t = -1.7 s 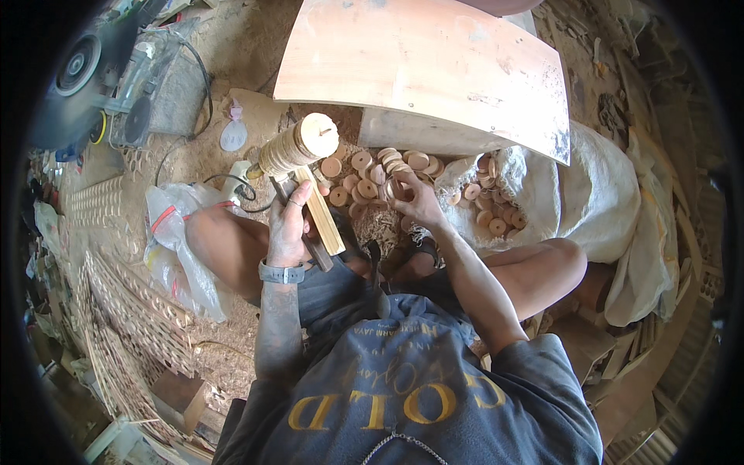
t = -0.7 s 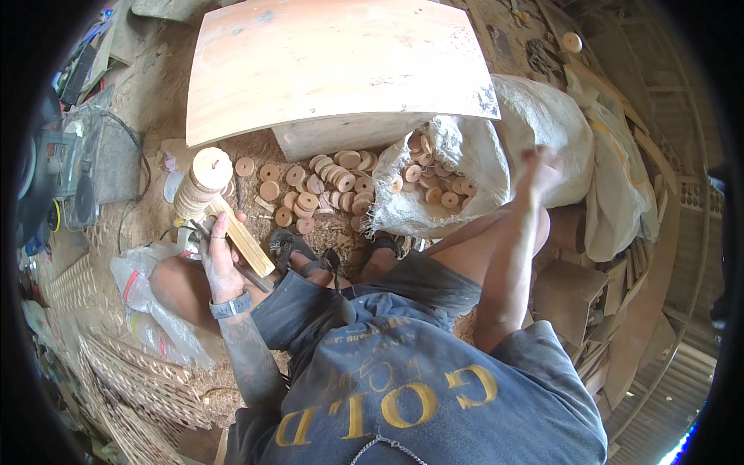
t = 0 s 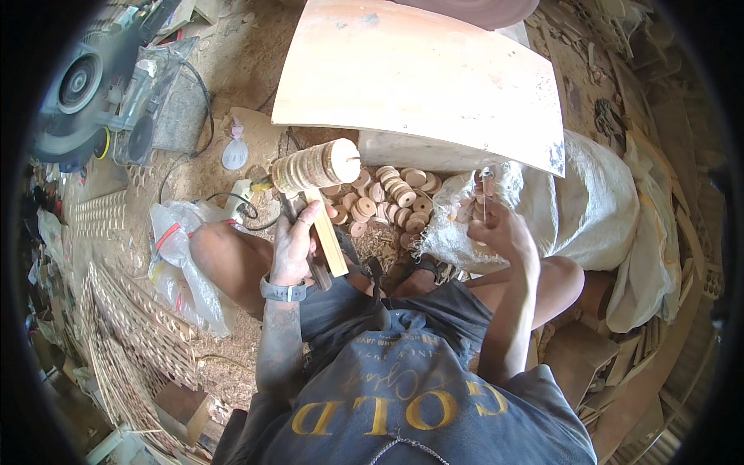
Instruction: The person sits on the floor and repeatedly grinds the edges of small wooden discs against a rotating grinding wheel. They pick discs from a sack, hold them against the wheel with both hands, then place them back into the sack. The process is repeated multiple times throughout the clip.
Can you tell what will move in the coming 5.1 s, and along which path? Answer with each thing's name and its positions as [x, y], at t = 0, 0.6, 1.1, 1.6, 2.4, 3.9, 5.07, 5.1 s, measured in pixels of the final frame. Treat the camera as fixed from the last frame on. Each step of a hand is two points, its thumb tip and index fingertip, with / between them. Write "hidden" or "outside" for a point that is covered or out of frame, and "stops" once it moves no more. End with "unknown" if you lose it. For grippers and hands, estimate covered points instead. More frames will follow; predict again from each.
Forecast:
metal-handled spindle jig with yellow screwdriver: [298, 230] [322, 212] [329, 203] [341, 186] [358, 151] [456, 33] stops
flat wooden stick: [325, 232] [359, 233] [369, 229] [383, 209] [477, 149] [526, 39] stops
long stack of wooden discs: [315, 167] [358, 159] [371, 160] [383, 132] [402, 97] [489, 16] stops
single wooden disc: [484, 207] [425, 153] [433, 149] [438, 128] [448, 96] hidden hidden hidden
left hand: [316, 203]/[324, 205] [348, 197]/[354, 204] [356, 194]/[361, 204] [369, 171]/[379, 181] [384, 134]/[382, 167] [475, 39]/[471, 46] stops
right hand: [474, 222]/[487, 209] [420, 175]/[426, 141] [442, 158]/[436, 135] [462, 148]/[454, 129] [487, 158]/[478, 127] [519, 44]/[521, 44] stops

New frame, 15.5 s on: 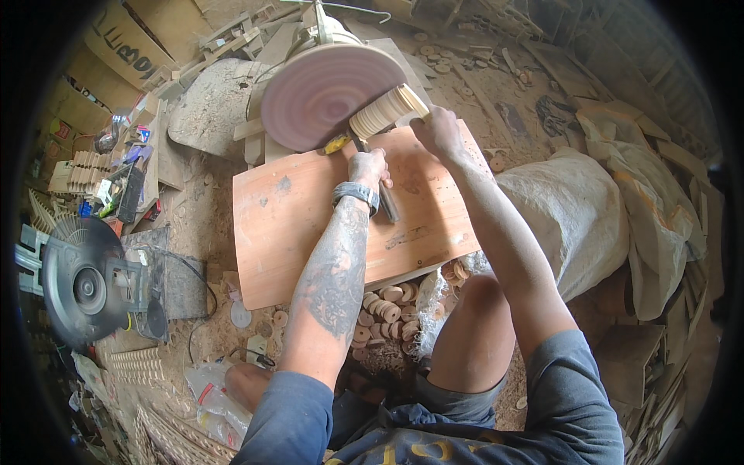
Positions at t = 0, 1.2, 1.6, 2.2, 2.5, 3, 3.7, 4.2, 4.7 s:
metal-handled spindle jig with yellow screwdriver: [360, 146] [360, 147] [361, 147] [361, 146] [361, 146] [361, 146] [361, 146] [361, 147] [335, 198]
flat wooden stick: [421, 110] [421, 111] [421, 110] [421, 110] [422, 110] [422, 110] [421, 110] [422, 110] [409, 152]
long stack of wooden discs: [380, 113] [380, 113] [380, 113] [381, 112] [381, 112] [381, 113] [380, 112] [381, 112] [360, 148]
left hand: [382, 151]/[385, 155] [381, 151]/[384, 157] [381, 151]/[384, 156] [382, 151]/[384, 156] [382, 151]/[383, 156] [382, 150]/[383, 156] [382, 150]/[384, 156] [380, 151]/[384, 157] [354, 187]/[352, 202]
right hand: [416, 120]/[420, 118] [414, 120]/[422, 121] [414, 119]/[422, 121] [414, 119]/[421, 119] [415, 120]/[422, 120] [416, 120]/[421, 120] [414, 120]/[421, 120] [416, 120]/[422, 121] [394, 164]/[400, 162]

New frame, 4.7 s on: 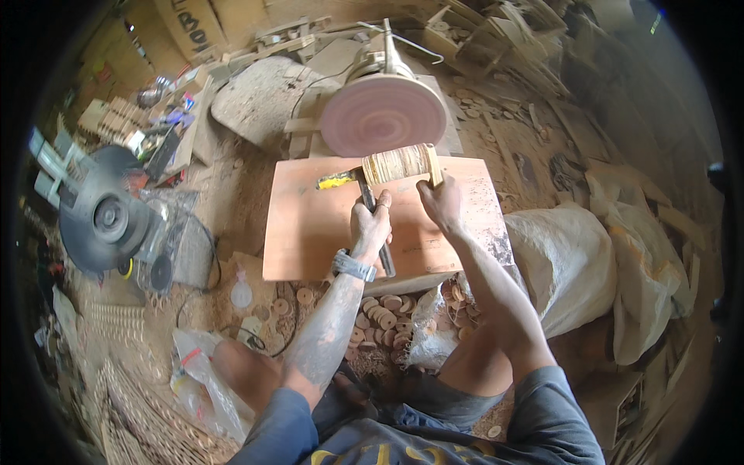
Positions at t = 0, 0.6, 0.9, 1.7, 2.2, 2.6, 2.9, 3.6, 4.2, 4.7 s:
metal-handled spindle jig with yellow screwdriver: [369, 200] [221, 334] [160, 418] [181, 424] [256, 342] [269, 257] [282, 251] [286, 252] stops
flat wooden stick: [436, 177] [390, 248] [399, 257] [351, 289] [251, 312] [262, 225] [277, 224] [282, 224] stops
long stack of wooden discs: [398, 164] [226, 286] [128, 376] hidden hidden hidden hidden hidden hidden hidden
short stack of wooden discs: hidden hidden hidden hidden hidden hidden hidden [380, 313] [405, 319] [411, 312]
left hand: [387, 195]/[381, 207] [226, 317]/[237, 334] [142, 400]/[157, 404] [172, 412]/[170, 408] [238, 318]/[255, 312] [255, 230]/[265, 228] [268, 225]/[280, 227] [277, 227]/[291, 229] stops
right hand: [422, 184]/[427, 184] [371, 258]/[376, 268] [381, 267]/[386, 276] [349, 298]/[343, 294] [363, 312]/[369, 307] [392, 307]/[409, 297] [386, 303]/[405, 293] [385, 326]/[392, 306] [396, 321]/[408, 305] [399, 312]/[408, 295]

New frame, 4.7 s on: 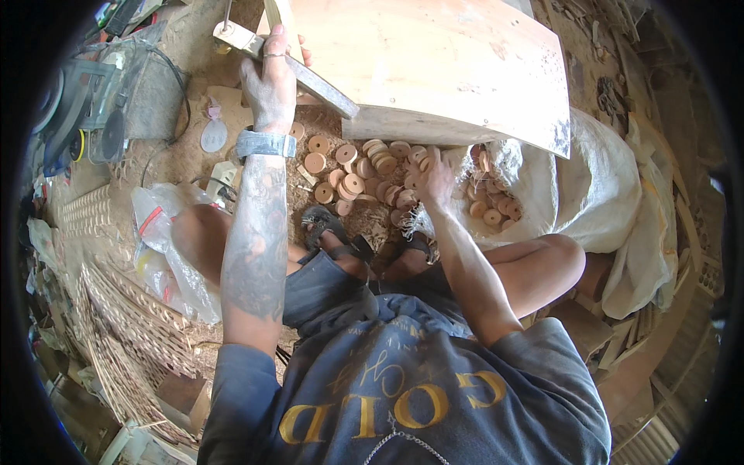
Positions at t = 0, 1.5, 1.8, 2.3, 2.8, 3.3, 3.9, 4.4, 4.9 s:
metal-handled spindle jig with yellow screwdriver: [285, 65] [308, 109] [310, 131] [310, 144] [305, 142] [299, 152] [235, 208] [244, 223] [238, 232]
flat wooden stick: [282, 23] [334, 74] [334, 96] [333, 108] [316, 107] [319, 119] [221, 146] [228, 158] [219, 169]
short stack of wooden discs: [423, 169] [499, 129] [479, 146] [472, 145] [461, 153] [366, 118] [176, 139] [189, 159] [182, 176]
left hand: [277, 30]/[299, 38] [337, 99]/[319, 128] [337, 131]/[318, 154] [342, 145]/[325, 164] [324, 147]/[301, 164] [330, 159]/[321, 162] [210, 155]/[229, 158] [219, 173]/[241, 176] [208, 185]/[231, 185]
right hand: [409, 166]/[423, 148] [472, 145]/[489, 106] [465, 166]/[474, 111] [480, 165]/[462, 109] [430, 180]/[444, 128] [411, 116]/[402, 60] [356, 198]/[348, 170] [343, 197]/[332, 178] [329, 162]/[326, 140]

